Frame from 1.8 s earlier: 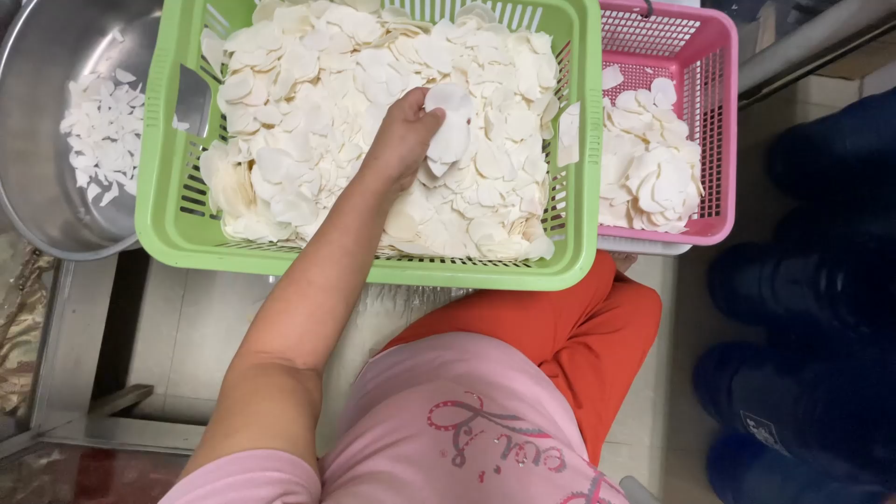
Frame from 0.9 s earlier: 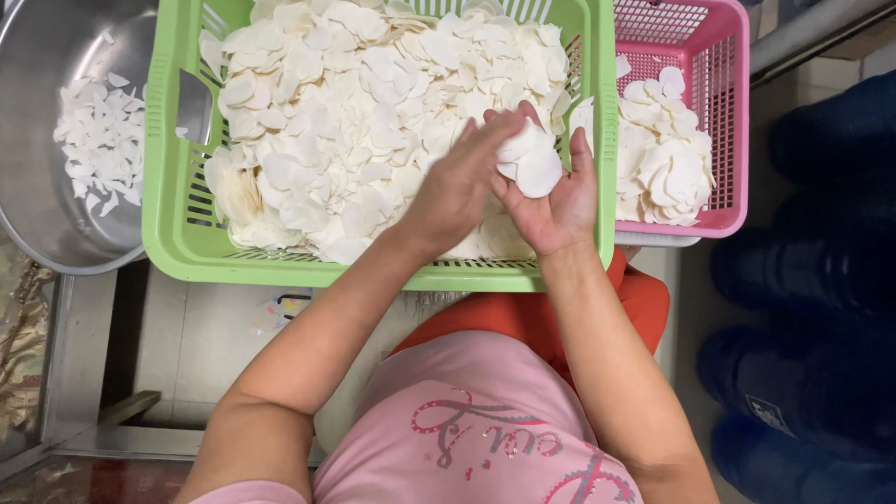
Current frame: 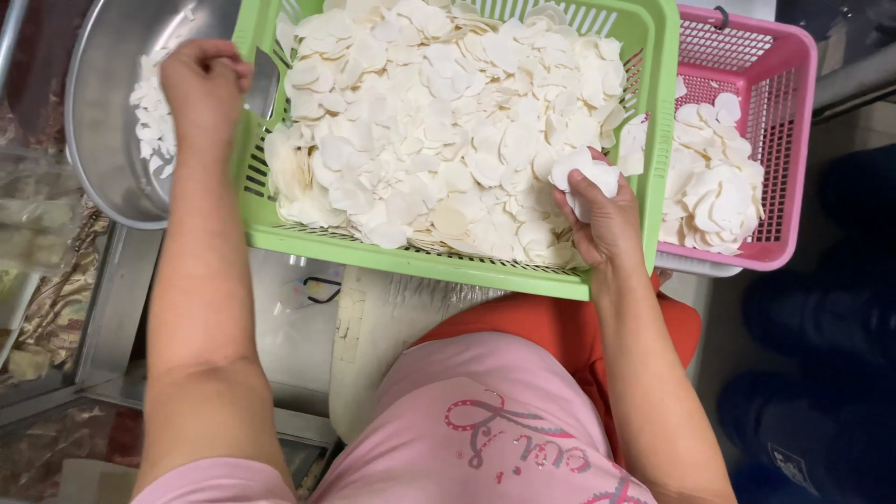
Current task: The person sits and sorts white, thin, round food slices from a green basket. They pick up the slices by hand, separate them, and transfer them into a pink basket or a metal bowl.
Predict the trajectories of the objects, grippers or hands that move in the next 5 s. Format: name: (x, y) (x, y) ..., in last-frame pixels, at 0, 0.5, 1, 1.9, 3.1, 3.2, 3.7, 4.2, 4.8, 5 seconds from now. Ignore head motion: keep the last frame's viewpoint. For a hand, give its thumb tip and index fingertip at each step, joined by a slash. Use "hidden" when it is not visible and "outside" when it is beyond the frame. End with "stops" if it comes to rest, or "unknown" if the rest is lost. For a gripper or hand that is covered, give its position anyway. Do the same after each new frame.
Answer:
small white slice fragments: hidden hidden hidden (360, 130) (361, 97) (335, 88) hidden hidden hidden hidden
left hand: (220, 69)/(236, 48) (387, 126)/(390, 125) (386, 146)/(386, 137) (350, 110)/(363, 104) (366, 105)/(367, 101) (346, 101)/(340, 93) (343, 157)/(345, 156) (358, 163)/(360, 162) (163, 55)/(142, 28) (327, 89)/(328, 54)
right hand: (572, 174)/(594, 154) (575, 174)/(590, 164) (582, 175)/(591, 169) (579, 175)/(597, 170) (580, 180)/(617, 185) (579, 179)/(619, 186) (579, 179)/(619, 185) (585, 182)/(590, 178) (571, 184)/(595, 163) (594, 172)/(610, 155)

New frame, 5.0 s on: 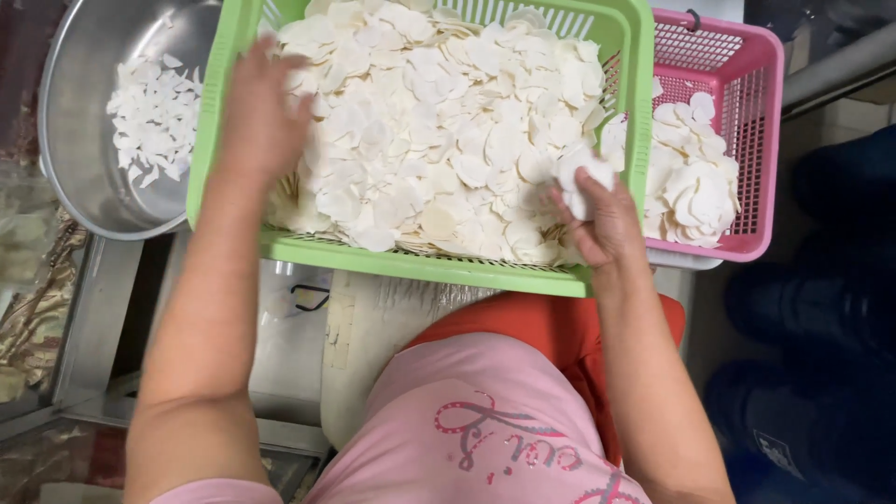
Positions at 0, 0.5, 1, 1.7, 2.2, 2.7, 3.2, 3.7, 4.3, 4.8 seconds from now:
small stack of white round slices: (584, 176) (722, 173) hidden hidden hidden hidden hidden hidden hidden hidden
few overlapping white round slices: hidden hidden (517, 144) (535, 160) (544, 162) (547, 159) (548, 162) (557, 168) (568, 167) (573, 168)
broken white slice: hidden hidden hidden hidden hidden hidden hidden (525, 162) (523, 186) (315, 73)
left hand: (309, 95)/(309, 61) (492, 152)/(484, 138) (506, 149)/(508, 135) (529, 159)/(529, 145) (543, 164)/(534, 147) (528, 155)/(529, 139) (531, 145)/(536, 144) (534, 155)/(535, 143) (523, 190)/(549, 147) (309, 89)/(319, 33)
right hand: (576, 172)/(591, 155) (722, 185)/(724, 167) (631, 153)/(636, 125) (566, 166)/(558, 146) (554, 170)/(562, 160) (567, 168)/(571, 154) (567, 168)/(572, 157) (587, 155)/(567, 165) (563, 162)/(577, 156) (578, 169)/(575, 150)

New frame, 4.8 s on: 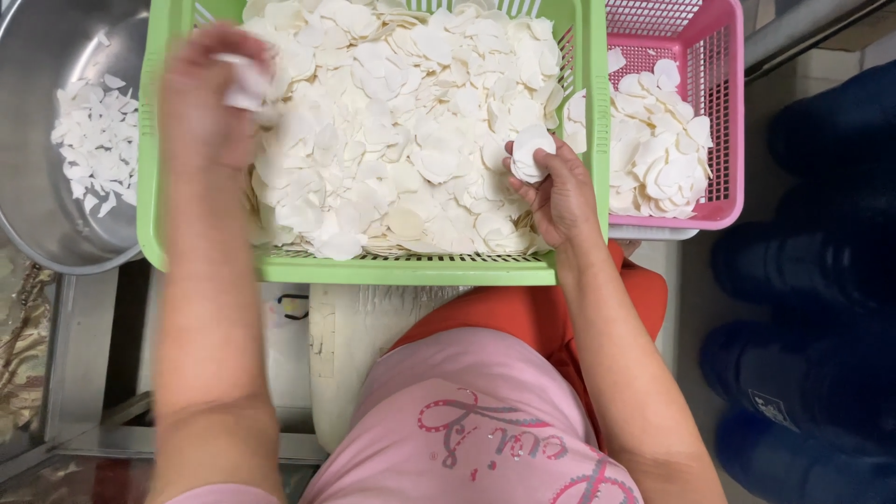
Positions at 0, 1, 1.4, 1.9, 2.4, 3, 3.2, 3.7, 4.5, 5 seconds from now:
few overlapping white round slices: (531, 153) (718, 150) hidden hidden hidden hidden hidden hidden hidden hidden
white round slices: hidden hidden (500, 152) (503, 150) (502, 160) (501, 172) (501, 170) (682, 115) hidden hidden
small white slice piece: hidden hidden hidden (450, 137) (486, 137) (498, 138) (483, 133) (66, 46) hidden hidden
stack of broad white slices: hidden hidden hidden hidden hidden hidden hidden hidden (447, 187) (423, 145)
left hand: (241, 99)/(242, 38) (450, 146)/(446, 132) (465, 151)/(458, 124) (456, 146)/(450, 137) (491, 145)/(497, 132) (512, 153)/(519, 142) (487, 133)/(494, 127) (86, 63)/(20, 24) (438, 193)/(433, 182) (415, 151)/(416, 124)
right hand: (535, 153)/(532, 133) (721, 147)/(730, 132) (524, 154)/(521, 136) (514, 158)/(514, 139) (517, 148)/(513, 135) (506, 165)/(509, 137) (506, 166)/(509, 140) (691, 117)/(704, 98) (477, 152)/(475, 122) (445, 176)/(457, 131)

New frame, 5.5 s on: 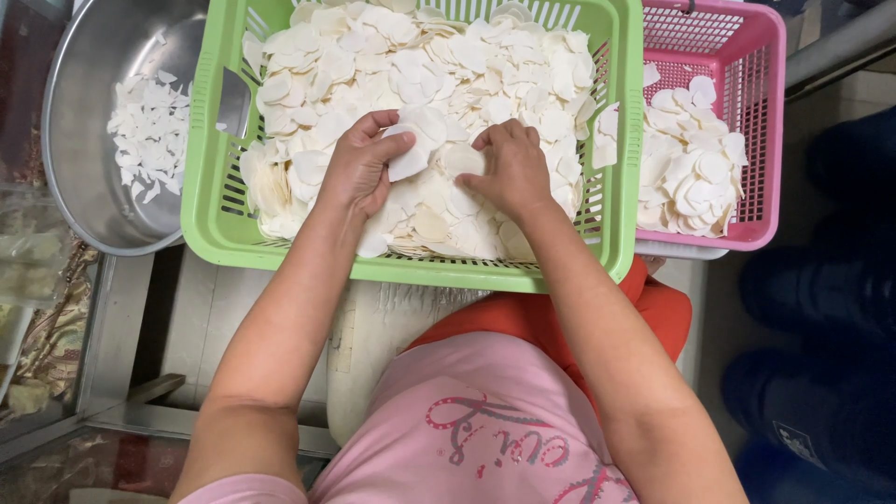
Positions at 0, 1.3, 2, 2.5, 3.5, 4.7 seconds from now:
stack of broad white slices: (414, 141) (534, 114) (721, 158) hidden hidden hidden
left hand: (412, 138)/(399, 119) (538, 121)/(532, 84) (510, 186)/(519, 171) (461, 123)/(475, 112) (480, 191)/(490, 175) (464, 219)/(468, 196)
right hand: (466, 182)/(479, 149) (552, 113)/(550, 110) (743, 150)/(745, 129) (581, 165)/(567, 150) (528, 188)/(531, 169) (536, 188)/(533, 167)

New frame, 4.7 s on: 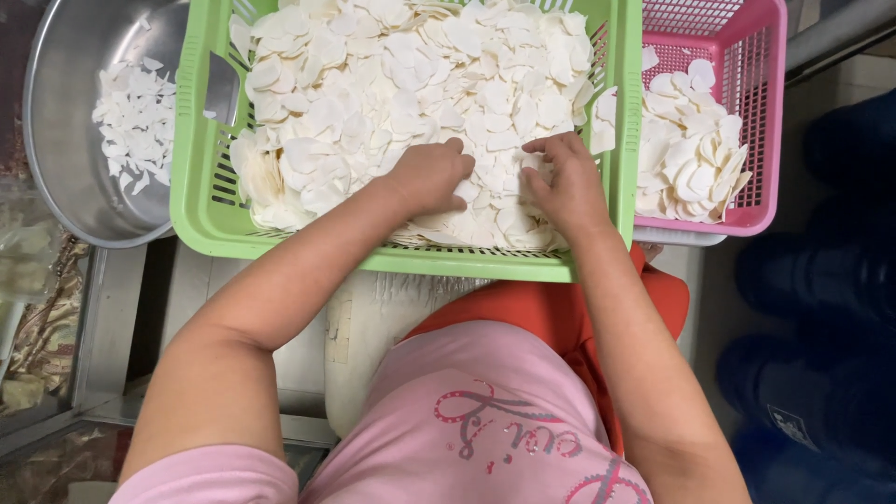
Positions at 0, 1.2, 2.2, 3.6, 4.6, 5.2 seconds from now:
handful of white round slices: (504, 175) (522, 178) (503, 131) (497, 127) (507, 128) (509, 126)
left hand: (458, 206)/(462, 182) (424, 212)/(429, 210) (470, 92)/(516, 96) (448, 83)/(505, 90) (462, 87)/(521, 94) (466, 89)/(521, 99)
right hand: (531, 173)/(528, 152) (534, 185)/(535, 164) (526, 135)/(532, 98) (522, 143)/(527, 127) (571, 138)/(576, 111) (536, 172)/(546, 143)

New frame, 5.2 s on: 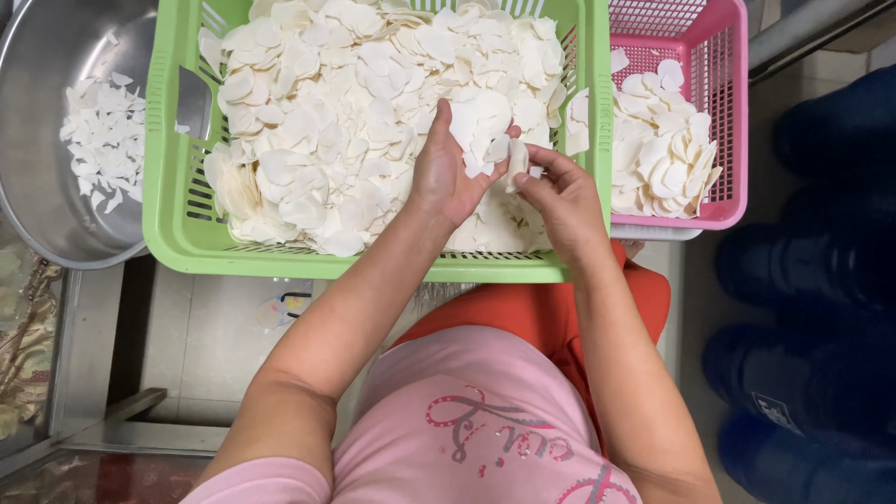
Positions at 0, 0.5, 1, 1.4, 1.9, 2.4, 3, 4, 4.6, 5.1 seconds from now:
handful of white round slices: (482, 133) (489, 142) (485, 139) (485, 127) (495, 128) (691, 114) (701, 133) hidden hidden hidden
left hand: (439, 99)/(494, 106) (454, 104)/(495, 118) (459, 101)/(497, 111) (479, 111)/(498, 109) (458, 98)/(504, 108) (684, 126)/(690, 104) (638, 100)/(648, 95) (270, 83)/(274, 65) (401, 61)/(377, 60) (387, 91)/(378, 68)
right hand: (511, 178)/(520, 148) (512, 138)/(514, 117) (509, 124)/(505, 103) (518, 175)/(509, 151) (553, 111)/(542, 99) (531, 202)/(525, 203) (552, 185)/(556, 159) (511, 159)/(515, 142) stops

